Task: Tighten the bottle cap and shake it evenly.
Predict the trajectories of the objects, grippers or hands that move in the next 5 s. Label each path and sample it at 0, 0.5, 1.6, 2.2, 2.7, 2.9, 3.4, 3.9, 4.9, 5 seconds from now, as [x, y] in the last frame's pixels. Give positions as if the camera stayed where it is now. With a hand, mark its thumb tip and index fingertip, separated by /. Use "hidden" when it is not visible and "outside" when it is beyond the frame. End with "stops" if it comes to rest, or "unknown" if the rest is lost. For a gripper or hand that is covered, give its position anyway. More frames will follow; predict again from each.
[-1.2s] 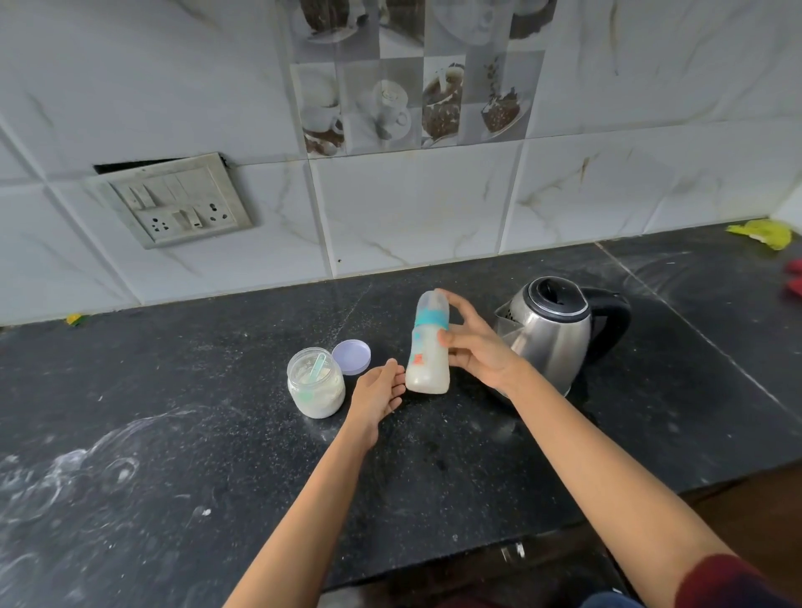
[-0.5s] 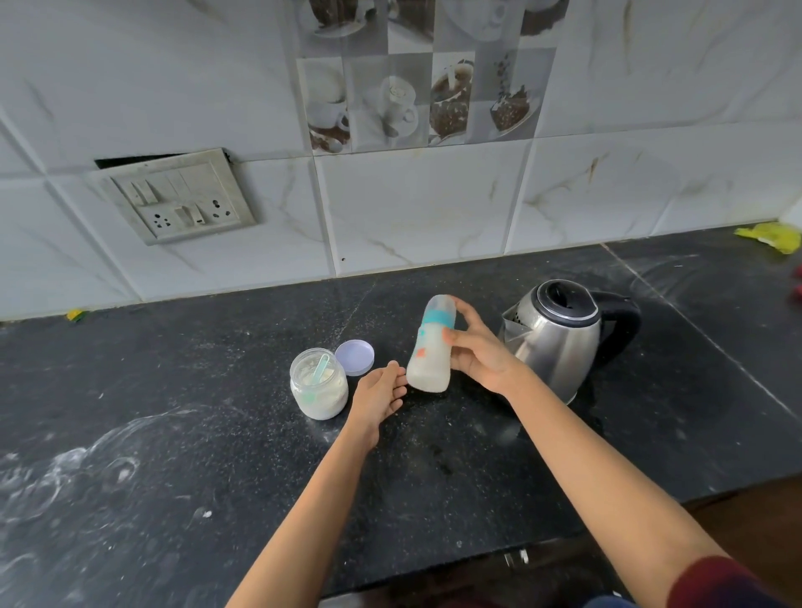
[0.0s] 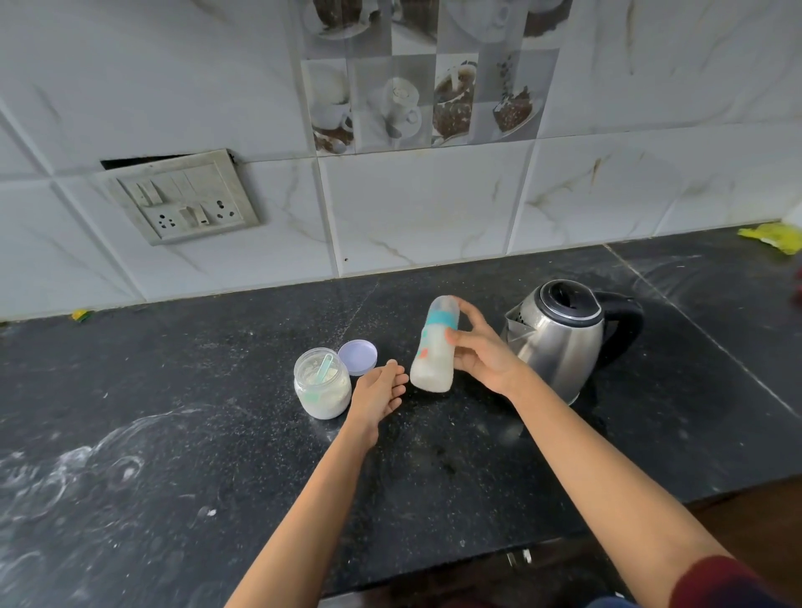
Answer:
left hand: [391, 361]/[404, 370] [392, 362]/[404, 371] [412, 363]/[442, 383] [402, 365]/[421, 372] [412, 445]/[409, 440] stops
right hand: [439, 335]/[446, 302] [443, 331]/[448, 299] [447, 334]/[448, 302] [441, 339]/[456, 322] [451, 329]/[452, 317] [445, 331]/[446, 315] [444, 333]/[450, 313] [448, 336]/[454, 313] [441, 342]/[452, 307] [439, 343]/[455, 303]

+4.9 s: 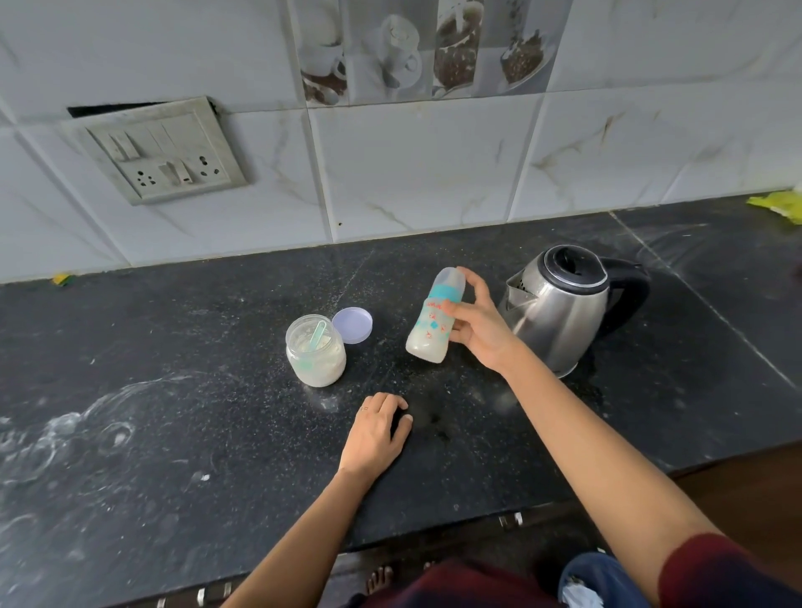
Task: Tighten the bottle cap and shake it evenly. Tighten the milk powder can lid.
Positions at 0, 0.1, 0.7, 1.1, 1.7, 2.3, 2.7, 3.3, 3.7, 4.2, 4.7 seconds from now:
baby bottle with teal collar and clear cap: [435, 317] [437, 314] [425, 333] [425, 335] [420, 328] stops
round lavender jar lid: [351, 325] [351, 325] [351, 325] [351, 325] [351, 325] [350, 322] [346, 326] [310, 327] [303, 337] stops
left hand: [408, 414]/[404, 407] [408, 415]/[404, 408] [406, 414]/[403, 408] [403, 411]/[399, 404] [332, 386]/[302, 373] [321, 360]/[294, 325] [321, 361]/[296, 329] stops
right hand: [439, 310]/[451, 274] [437, 311]/[454, 269] [426, 345]/[425, 299] [429, 350]/[423, 307] [366, 333]/[351, 304] [351, 348]/[349, 320] [337, 344]/[348, 318] [315, 354]/[293, 300] [308, 361]/[282, 326] [290, 352]/[298, 322] [309, 365]/[282, 324]

